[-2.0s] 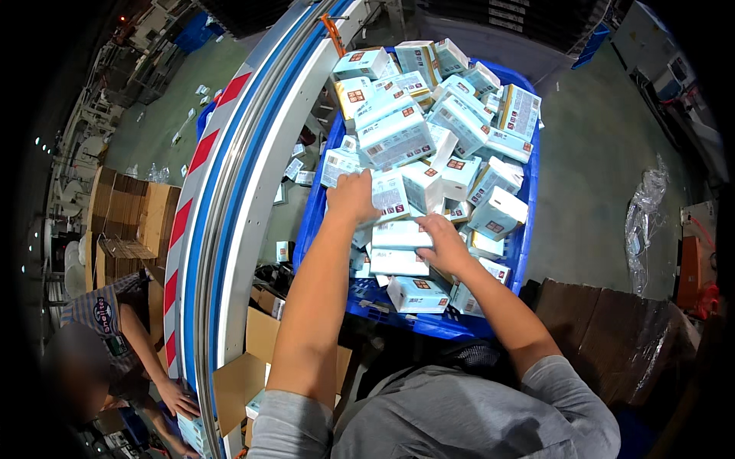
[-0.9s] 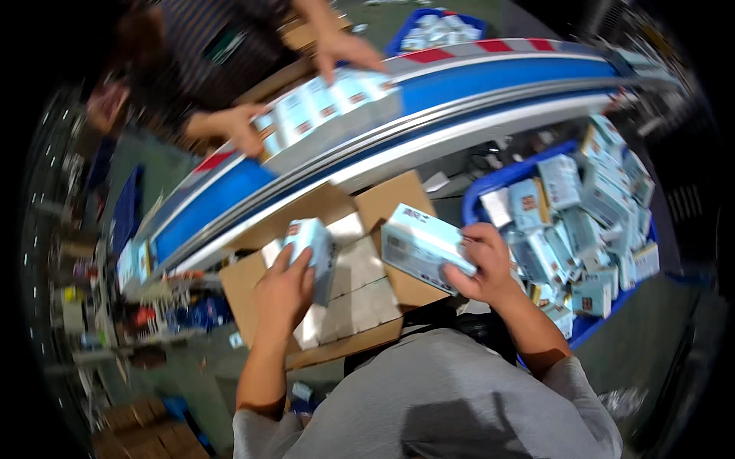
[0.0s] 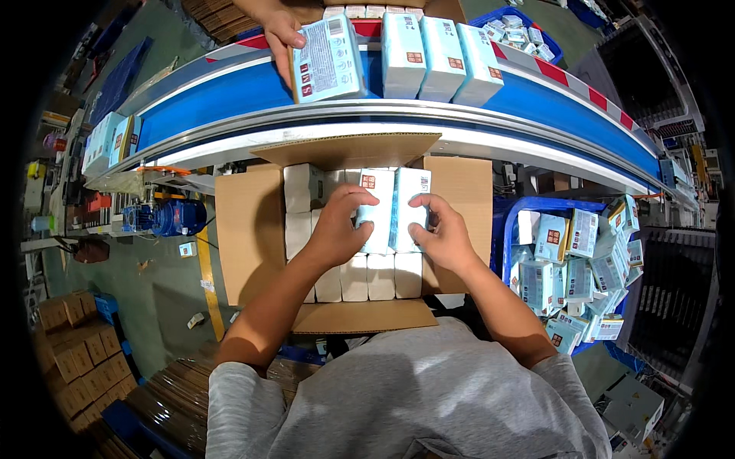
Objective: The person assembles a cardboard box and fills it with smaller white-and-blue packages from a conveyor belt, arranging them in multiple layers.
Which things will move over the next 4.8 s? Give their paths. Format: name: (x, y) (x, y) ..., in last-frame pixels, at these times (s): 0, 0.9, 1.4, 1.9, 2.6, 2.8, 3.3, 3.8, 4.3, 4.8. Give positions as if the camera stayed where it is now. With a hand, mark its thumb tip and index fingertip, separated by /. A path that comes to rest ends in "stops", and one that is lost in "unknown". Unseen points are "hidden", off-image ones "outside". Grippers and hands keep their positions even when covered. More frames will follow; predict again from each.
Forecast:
white-and-blue tissue pack: (374, 209) (313, 172) (348, 176) (324, 187) stops
white-and-blue tissue pack: (411, 209) (337, 182) (347, 179) stops
white-and-blue tissue pack: hidden (544, 283) (531, 285) (541, 297) (473, 289) (455, 277) (370, 179) (377, 177) stops
white-and-blue tissue pack: hidden hidden hidden hidden hidden hidden hidden (500, 299) (513, 260) (541, 287)
left hand: (374, 229)/(374, 203) (327, 206)/(333, 177) (357, 208)/(371, 179) (507, 309)/(529, 267) (453, 303)/(464, 265) (435, 282)/(441, 245) (370, 162)/(351, 160) (376, 215)/(374, 181) (484, 284)/(496, 267) (524, 299)/(540, 260)
right hand: (411, 228)/(413, 208) (343, 157)/(341, 163) (524, 304)/(540, 294) (543, 322)/(571, 291) (507, 279)/(504, 274) (502, 259)/(497, 255) (522, 307)/(535, 300) (501, 310)/(502, 298) (503, 283)/(517, 265) (548, 288)/(552, 279)

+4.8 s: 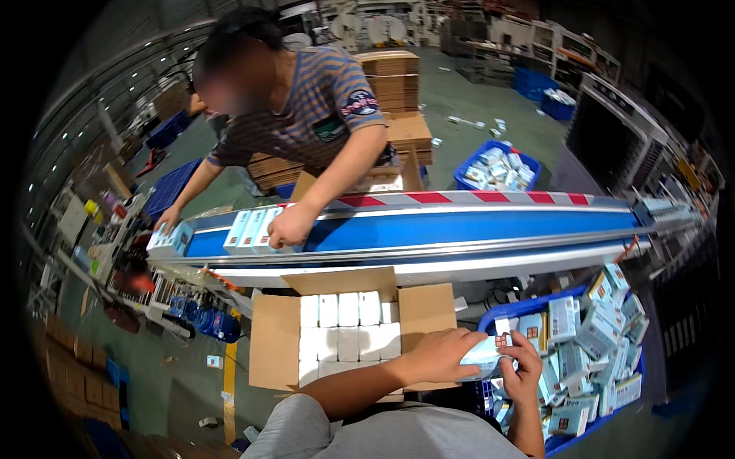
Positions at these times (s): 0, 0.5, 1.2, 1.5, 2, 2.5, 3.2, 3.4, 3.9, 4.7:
white-and-blue tissue pack: (487, 356) (419, 358) (383, 310) (385, 316) (383, 308) hidden hidden hidden hidden hidden
brown cardboard box: (349, 339) (349, 339) (349, 339) (349, 339) (349, 339) (345, 342) (335, 343) (347, 338) (350, 338) (356, 339)
left hand: (475, 370)/(484, 336) (414, 368)/(417, 338) (376, 316)/(378, 304) (392, 304)/(384, 298) (368, 331)/(360, 312) (286, 385)/(283, 374) (330, 354)/(305, 328) (325, 351)/(314, 335) (339, 372)/(331, 361) (289, 349)/(255, 321)
right hand: (502, 359)/(503, 350) (436, 353)/(436, 345) (414, 334)/(421, 322) (435, 339)/(456, 315) (401, 359)/(396, 329) (379, 390)/(363, 351) (362, 322)/(364, 297) (381, 344)/(379, 324) (363, 345)/(367, 333) (377, 353)/(375, 325)

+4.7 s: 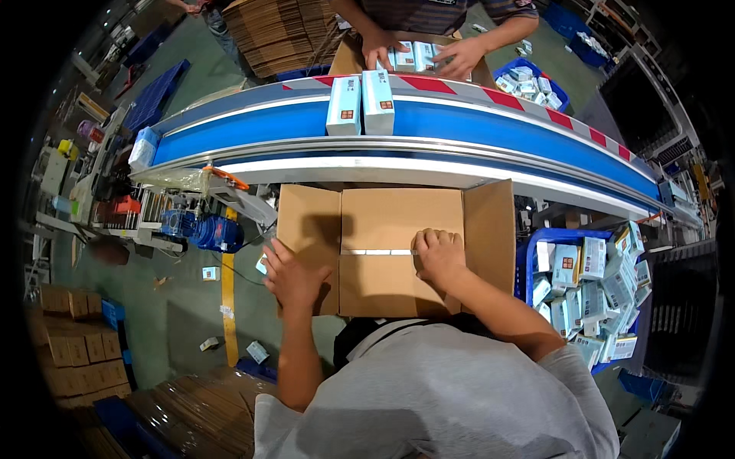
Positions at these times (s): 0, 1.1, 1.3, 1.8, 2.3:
brown cardboard box: (400, 252) (393, 272) (400, 274) (387, 264) (235, 338)
left hand: (322, 269)/(278, 240) (341, 265)/(327, 242) (339, 275)/(356, 273) (317, 282)/(323, 287) (217, 382)/(226, 372)
right hand: (424, 270)/(424, 238) (443, 240)/(462, 234) (451, 245)/(464, 237) (441, 236)/(450, 228) (207, 304)/(211, 272)

